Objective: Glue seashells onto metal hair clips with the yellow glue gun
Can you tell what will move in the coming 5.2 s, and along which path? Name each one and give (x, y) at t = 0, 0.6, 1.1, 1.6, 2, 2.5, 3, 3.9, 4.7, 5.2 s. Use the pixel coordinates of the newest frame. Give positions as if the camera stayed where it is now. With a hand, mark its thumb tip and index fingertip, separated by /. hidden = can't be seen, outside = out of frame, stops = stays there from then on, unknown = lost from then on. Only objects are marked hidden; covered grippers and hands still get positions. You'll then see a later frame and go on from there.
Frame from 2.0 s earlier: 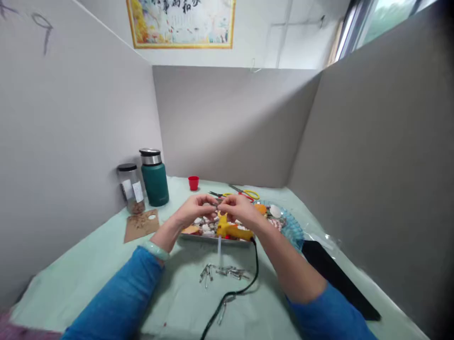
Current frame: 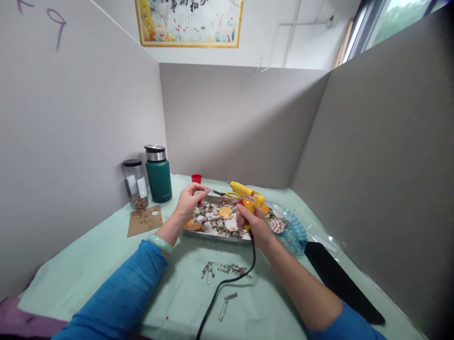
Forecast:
yellow glue gun: (248, 196) (234, 207) (233, 208) (233, 209) (230, 210) stops
metal hair clip: (232, 203) (218, 217) (218, 219) (218, 218) (216, 220) (217, 219) (216, 219) (215, 222) stops
right hand: (238, 206)/(234, 205) (226, 218)/(224, 216) (222, 220)/(222, 217) stops

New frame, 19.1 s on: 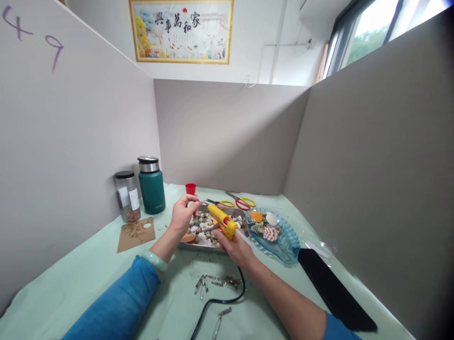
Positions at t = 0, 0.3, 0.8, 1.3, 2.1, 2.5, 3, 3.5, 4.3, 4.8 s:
yellow glue gun: (223, 220) (222, 220) (223, 221) (226, 217) (222, 227) (220, 234) stops
small pale seashell: (201, 201) (202, 203) (201, 203) (198, 199) (217, 214) (218, 217) (221, 216) (224, 215) stops
metal hair clip: (209, 229) (209, 229) (209, 229) (214, 226) (218, 219) (220, 221) (222, 219) (225, 219) stops
left hand: (202, 201)/(198, 202) (204, 203)/(200, 203) (202, 203)/(198, 202) (199, 199)/(194, 199) (222, 209)/(218, 208) (221, 209)/(219, 210) (221, 209)/(215, 209) (222, 213)/(219, 211) (222, 214)/(220, 213) (219, 210)/(221, 207)
right hand: (215, 231)/(215, 230) (215, 231)/(215, 230) (215, 231)/(215, 229) (220, 226)/(222, 224) (220, 222)/(219, 217) (224, 223)/(219, 217) (224, 221)/(224, 218) (228, 218)/(225, 220) (229, 219)/(225, 221) (230, 218)/(231, 219)

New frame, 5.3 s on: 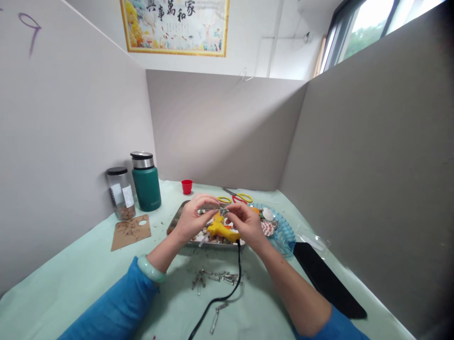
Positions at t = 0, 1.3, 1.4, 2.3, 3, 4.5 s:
left hand: (218, 211)/(219, 207) (221, 217)/(220, 214) (221, 217)/(220, 214) (222, 213)/(221, 207) (222, 216)/(218, 207) (222, 219)/(220, 216)

